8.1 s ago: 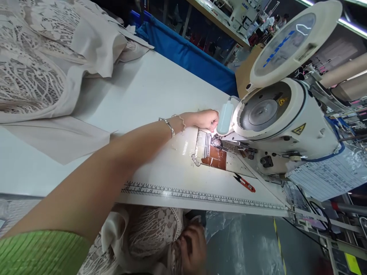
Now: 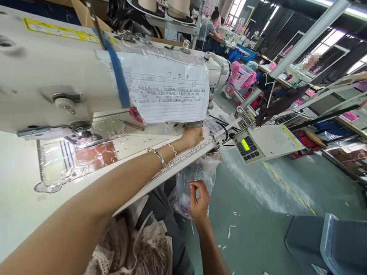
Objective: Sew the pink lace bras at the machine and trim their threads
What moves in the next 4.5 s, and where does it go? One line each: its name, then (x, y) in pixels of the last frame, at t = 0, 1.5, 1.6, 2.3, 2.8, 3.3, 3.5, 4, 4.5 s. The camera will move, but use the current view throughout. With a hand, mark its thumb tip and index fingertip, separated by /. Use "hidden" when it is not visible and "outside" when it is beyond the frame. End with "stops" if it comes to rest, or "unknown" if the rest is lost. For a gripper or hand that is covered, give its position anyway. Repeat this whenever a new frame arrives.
thin translucent elastic tape strip: hidden (188, 149) (188, 149) (187, 144) (190, 148) (186, 145) (184, 144) (182, 144) (180, 138)
left hand: (202, 138)/(200, 138) (179, 152)/(183, 152) (179, 152)/(183, 153) (175, 142)/(175, 149) (181, 153)/(174, 159) (173, 157)/(169, 160) (170, 159)/(167, 163) (167, 160)/(164, 165) (162, 152)/(167, 149)
right hand: (193, 185)/(188, 186) (194, 145)/(196, 147) (195, 145)/(197, 148) (194, 142)/(192, 143) (195, 146)/(199, 154) (199, 142)/(202, 143) (199, 143)/(203, 141) (197, 144)/(203, 142) (194, 141)/(198, 138)

